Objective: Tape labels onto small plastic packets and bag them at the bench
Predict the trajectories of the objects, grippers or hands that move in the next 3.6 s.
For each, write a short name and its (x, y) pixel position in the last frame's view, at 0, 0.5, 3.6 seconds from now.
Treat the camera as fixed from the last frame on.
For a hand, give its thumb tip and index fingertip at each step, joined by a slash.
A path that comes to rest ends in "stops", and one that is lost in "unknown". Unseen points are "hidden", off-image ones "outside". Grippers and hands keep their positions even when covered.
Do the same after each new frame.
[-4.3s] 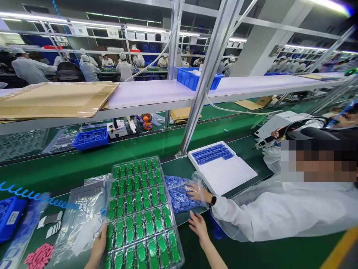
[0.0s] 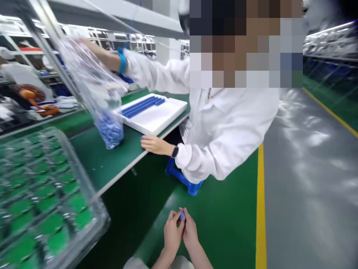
small blue plastic part: (182, 216) (125, 163) hidden
left hand: (181, 217)/(184, 213) (108, 171)/(104, 152) (89, 98)/(89, 104)
right hand: (183, 207)/(181, 209) (130, 143)/(132, 159) unknown

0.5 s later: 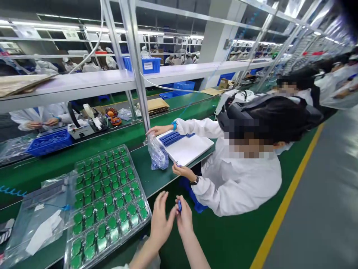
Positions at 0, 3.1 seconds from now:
left hand: (170, 202)/(167, 189) (155, 142)/(153, 142)

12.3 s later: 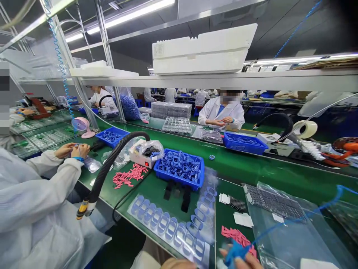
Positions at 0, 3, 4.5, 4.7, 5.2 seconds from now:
long clear strip tray with blue frames: (204, 208) (204, 208) (207, 212) (210, 202) (212, 206)

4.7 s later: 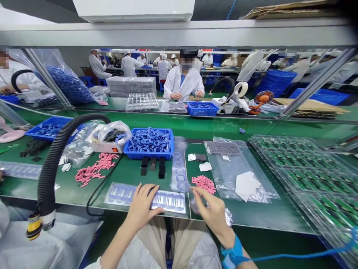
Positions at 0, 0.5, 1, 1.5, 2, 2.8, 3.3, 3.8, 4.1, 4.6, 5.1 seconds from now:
small stack of dark film pieces: (144, 167) (144, 167) (144, 167) (144, 167) (144, 167) (144, 167) (144, 167) (144, 167) (144, 167) (161, 184) (159, 182)
left hand: (162, 208)/(160, 187) (184, 212)/(175, 184) (151, 208)/(154, 188) (154, 211)/(156, 190) (155, 211)/(156, 191) (152, 200)/(151, 185) (142, 171)/(140, 162) (145, 169)/(144, 159) (145, 171)/(143, 162) (162, 193)/(163, 179) (160, 189)/(159, 173)
right hand: (195, 197)/(190, 192) (178, 189)/(184, 173) (211, 215)/(210, 197) (200, 194)/(198, 171) (197, 189)/(193, 171) (160, 177)/(167, 176) (165, 179)/(170, 175) (165, 187)/(170, 182) (168, 189)/(173, 184) (170, 186)/(173, 181) (163, 188)/(165, 179)

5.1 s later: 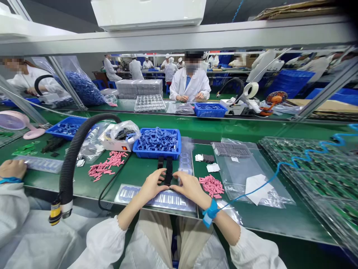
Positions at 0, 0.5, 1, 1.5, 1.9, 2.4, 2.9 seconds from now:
small stack of dark film pieces: (167, 180) (168, 180) (168, 182) (170, 185) (183, 221) (211, 238) (211, 239)
left hand: (168, 186)/(168, 171) (167, 187)/(167, 175) (166, 185)/(166, 176) (158, 188)/(159, 181) (177, 219)/(187, 218) (211, 247)/(217, 229) (211, 247)/(216, 230)
right hand: (171, 185)/(173, 177) (171, 186)/(172, 177) (170, 188)/(174, 181) (172, 185)/(175, 187) (184, 211)/(186, 214) (219, 230)/(219, 235) (218, 228)/(216, 231)

